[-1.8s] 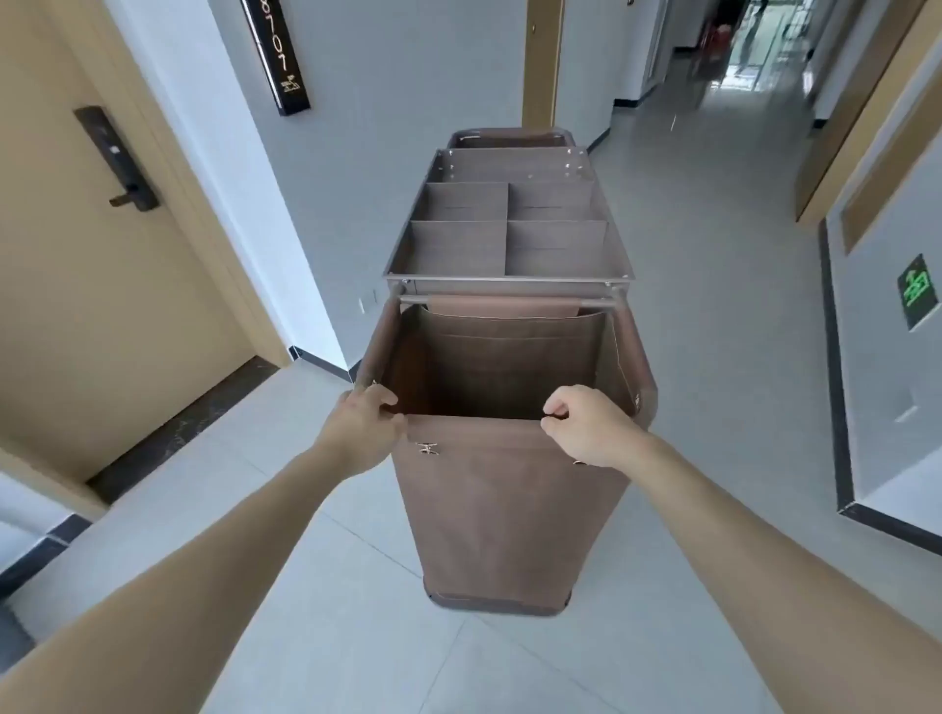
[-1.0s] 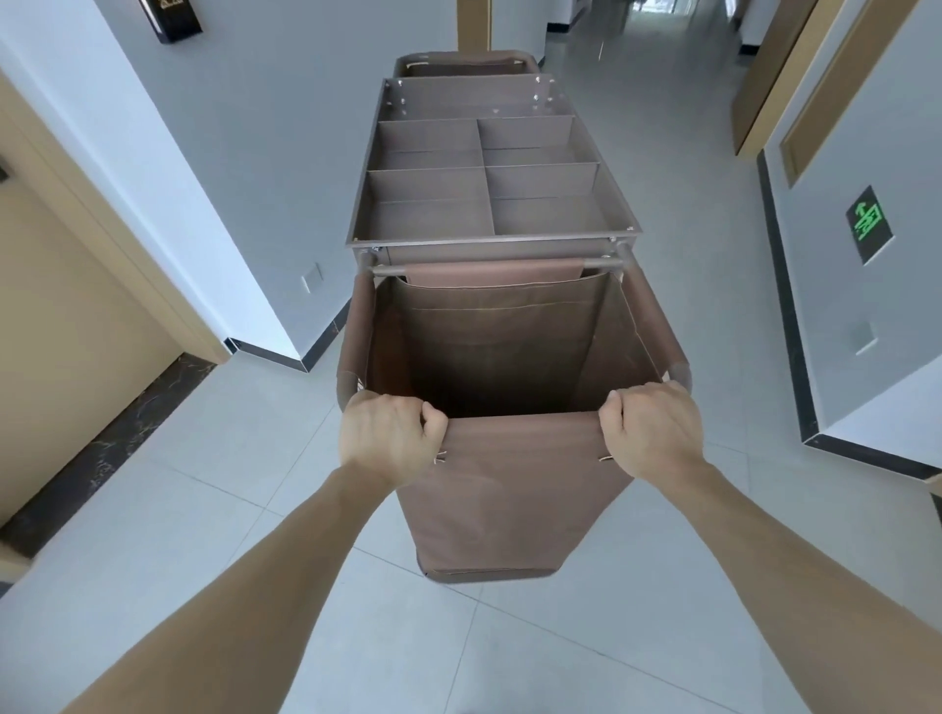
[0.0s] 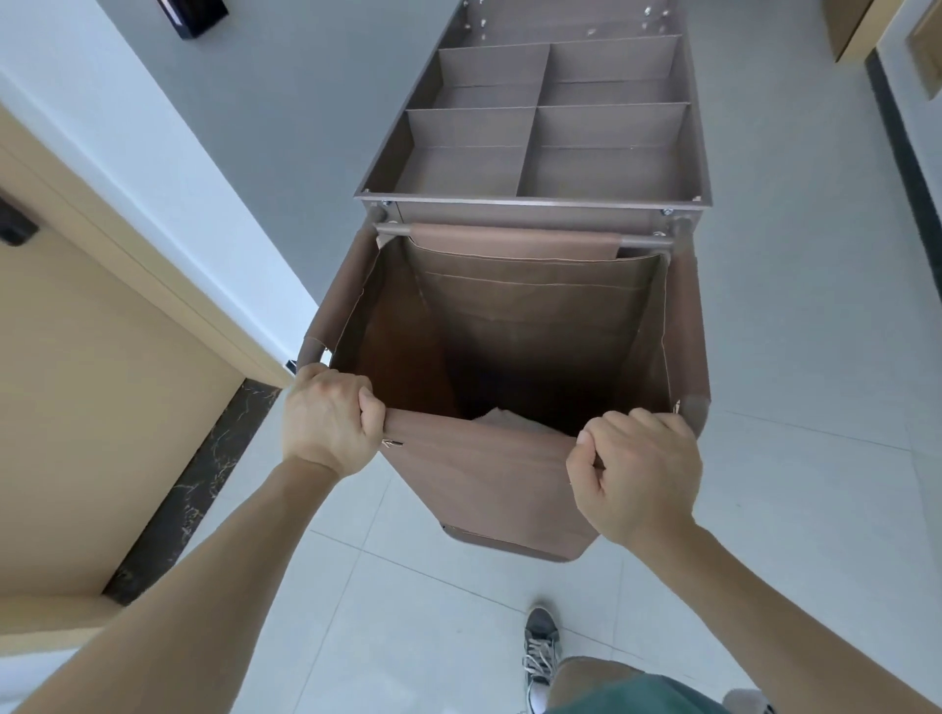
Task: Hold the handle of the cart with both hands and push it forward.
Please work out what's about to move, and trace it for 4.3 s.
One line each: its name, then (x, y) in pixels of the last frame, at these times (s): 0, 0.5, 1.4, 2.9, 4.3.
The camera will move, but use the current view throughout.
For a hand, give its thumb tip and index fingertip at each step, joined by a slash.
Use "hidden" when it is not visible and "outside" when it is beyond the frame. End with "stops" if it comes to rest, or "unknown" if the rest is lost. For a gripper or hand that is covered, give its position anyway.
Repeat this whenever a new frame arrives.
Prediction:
brown housekeeping cart: (518, 274) (431, 207) (349, 119) outside outside
left hand: (357, 384)/(352, 418) (296, 298)/(292, 325) (257, 174)/(255, 197) (400, 31)/(396, 50) outside
right hand: (596, 423)/(605, 461) (473, 340)/(480, 373) (351, 216)/(360, 244) (465, 69)/(480, 78) outside

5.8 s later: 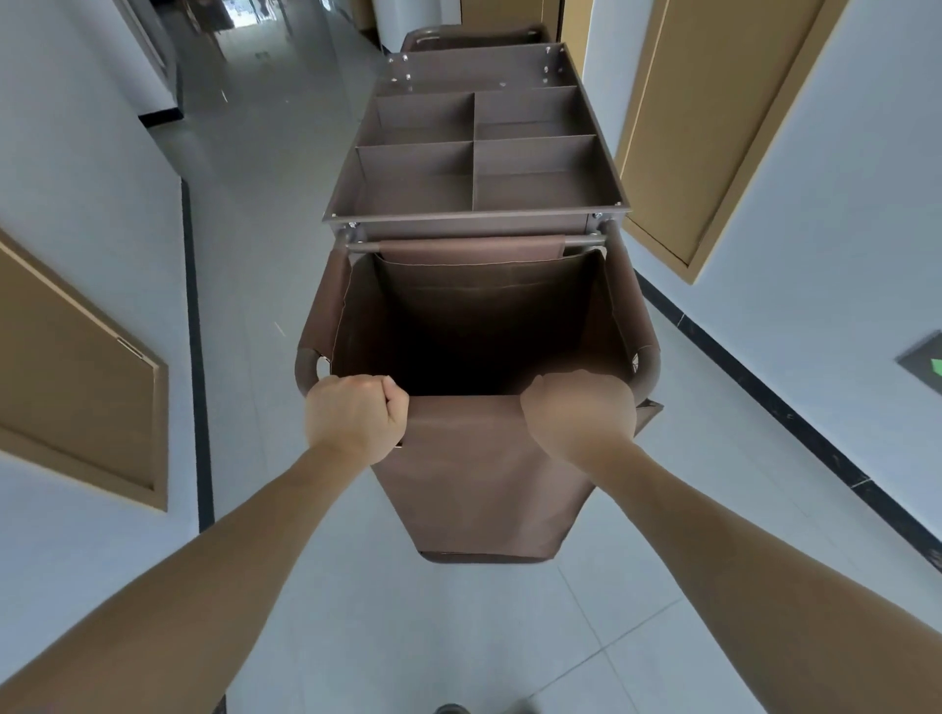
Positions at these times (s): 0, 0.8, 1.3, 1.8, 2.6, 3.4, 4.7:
brown housekeeping cart: (477, 280) (539, 152) (596, 111) (631, 82) (612, 33) outside outside
left hand: (381, 377)/(373, 421) (490, 227)/(487, 260) (559, 182)/(558, 211) (599, 146)/(596, 179) (598, 88)/(600, 111) (554, 44)/(559, 61) (477, 11)/(480, 33)
right hand: (540, 375)/(557, 423) (604, 218)/(616, 258) (652, 170)/(669, 197) (676, 130)/(691, 156) (658, 71)/(671, 91) (602, 31)/(615, 45) (517, 1)/(525, 19)

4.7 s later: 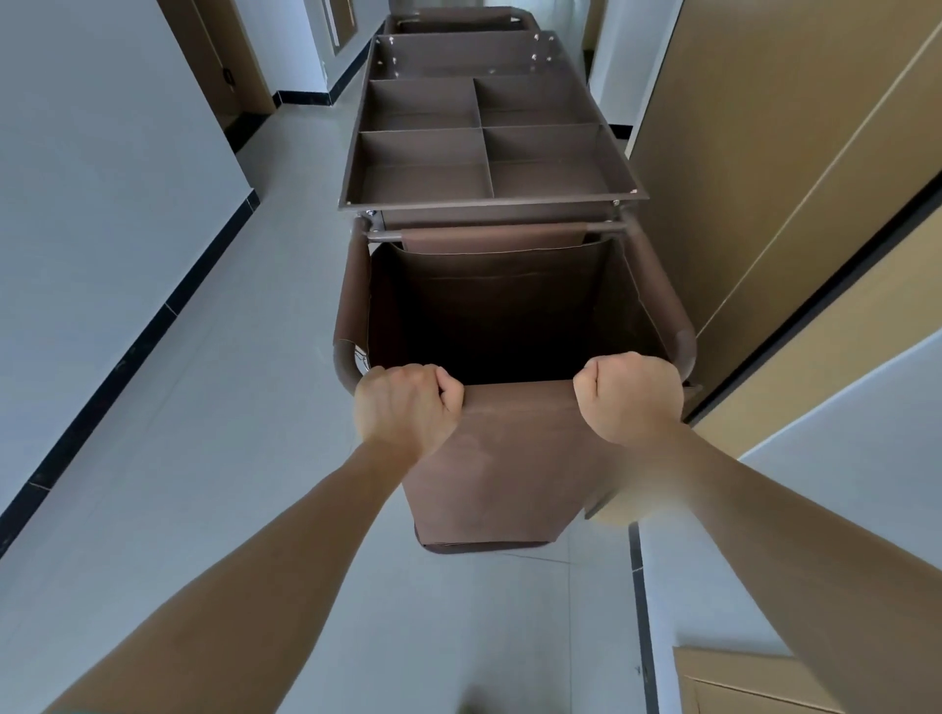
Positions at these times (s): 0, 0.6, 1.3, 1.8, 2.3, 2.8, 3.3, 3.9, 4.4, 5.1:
brown housekeeping cart: (497, 268) (510, 162) (515, 97) (487, 51) (459, 27) outside outside outside outside outside
left hand: (433, 367)/(424, 412) (451, 243)/(445, 278) (473, 164)/(468, 197) (451, 109)/(447, 134) (422, 72)/(418, 96) (401, 38)/(399, 53) (389, 15)/(385, 34) outside/(380, 16) outside/(378, 0) outside
right hand: (589, 355)/(597, 395) (574, 233)/(582, 272) (572, 154)/(581, 183) (537, 104)/(544, 130) (499, 73)/(505, 95) (468, 36)/(474, 56) (450, 13)/(455, 32) outside/(443, 15) outside outside

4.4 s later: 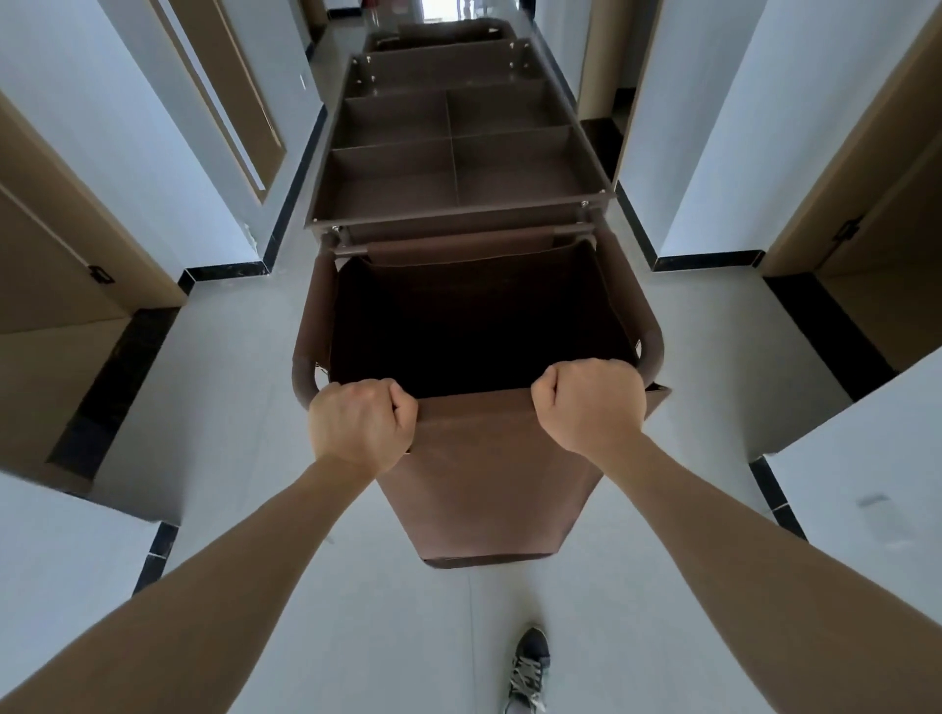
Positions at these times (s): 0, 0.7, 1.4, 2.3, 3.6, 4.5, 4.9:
brown housekeeping cart: (467, 274) (433, 170) (422, 102) (441, 41) outside outside outside
left hand: (387, 381)/(379, 424) (374, 240)/(360, 274) (416, 199)/(394, 202) (413, 109)/(410, 111) (420, 34)/(423, 41) outside/(427, 8) outside
right hand: (555, 365)/(573, 410) (448, 238)/(492, 275) (436, 169)/(477, 192) (467, 107)/(478, 109) (474, 28)/(475, 34) outside/(472, 0) outside

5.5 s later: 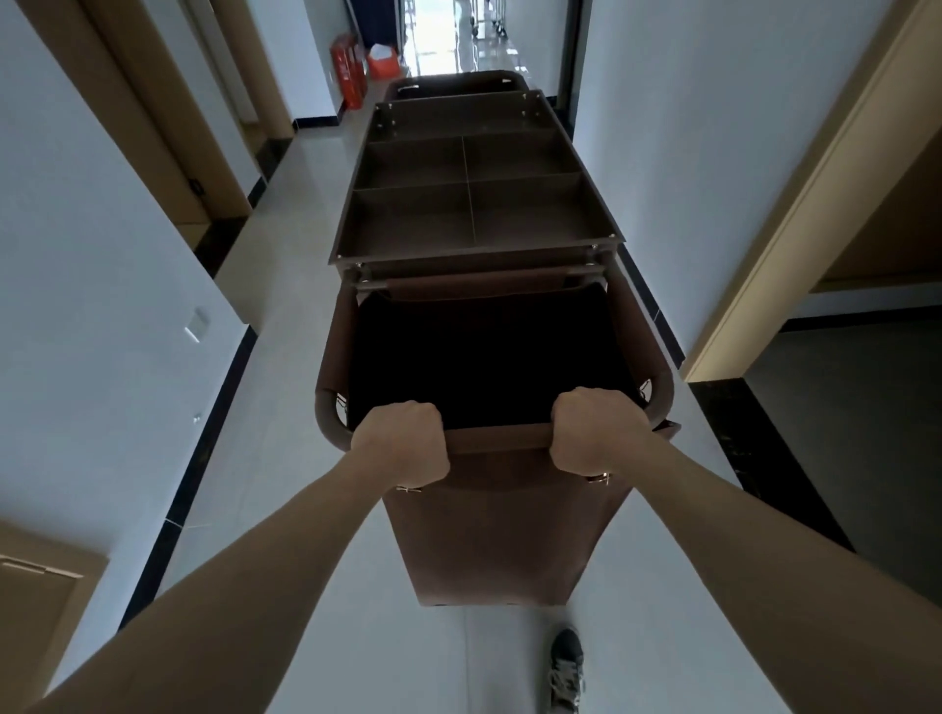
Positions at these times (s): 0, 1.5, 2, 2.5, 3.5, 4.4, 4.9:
brown housekeeping cart: (480, 312) (460, 109) (454, 77) (456, 55) (441, 29) (449, 10) (450, 0)
left hand: (419, 452)/(422, 457) (444, 180)/(433, 181) (454, 135)/(432, 137) (452, 102)/(432, 111) (440, 69)/(423, 73) (446, 45)/(432, 48) (449, 32)/(435, 35)
right hand: (568, 442)/(572, 444) (480, 179)/(504, 176) (468, 134)/(488, 131) (464, 106)/(482, 103) (449, 68)/(465, 66) (453, 43)/(468, 44) (456, 31)/(469, 30)

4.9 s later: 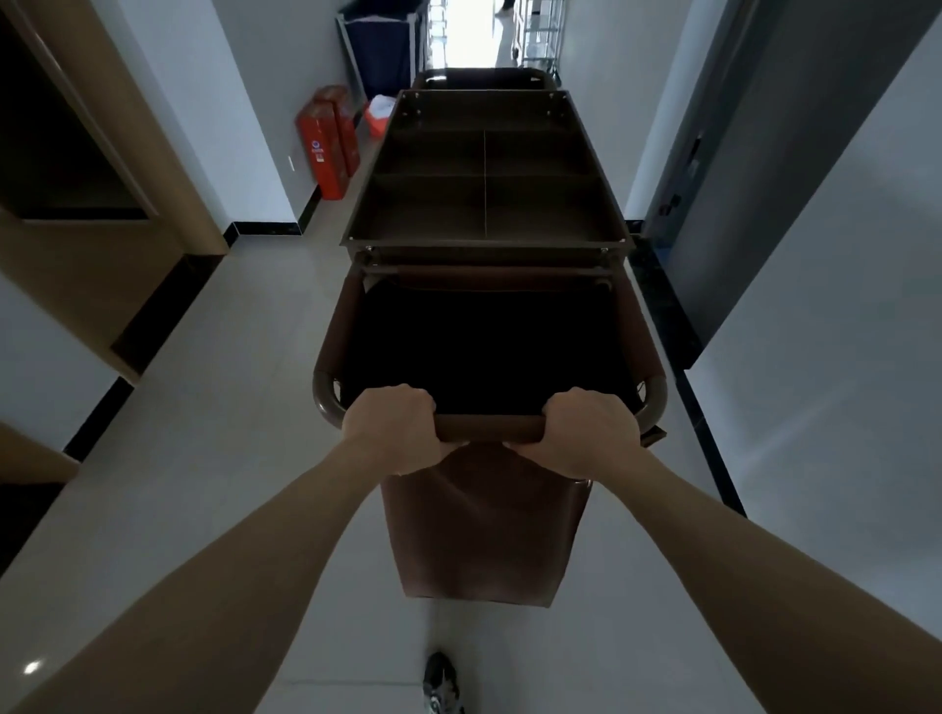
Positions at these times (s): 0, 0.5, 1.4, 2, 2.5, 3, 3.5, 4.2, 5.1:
brown housekeeping cart: (487, 303) (476, 211) (487, 113) (491, 81) (491, 58) (496, 43) (496, 28) (477, 9) outside
left hand: (472, 436)/(419, 433) (468, 311)/(427, 308) (472, 182)/(443, 184) (480, 137)/(461, 141) (486, 117)/(468, 114) (488, 94)/(472, 90) (483, 77)/(468, 74) (470, 48)/(457, 48) (469, 24)/(457, 25)
right hand: (500, 437)/(554, 433) (491, 311)/(532, 311) (489, 181)/(516, 184) (500, 136)/(521, 139) (501, 104)/(522, 104) (505, 90)/(516, 92) (498, 65)/(508, 73) (478, 39)/(493, 46) (474, 15)/(488, 22)

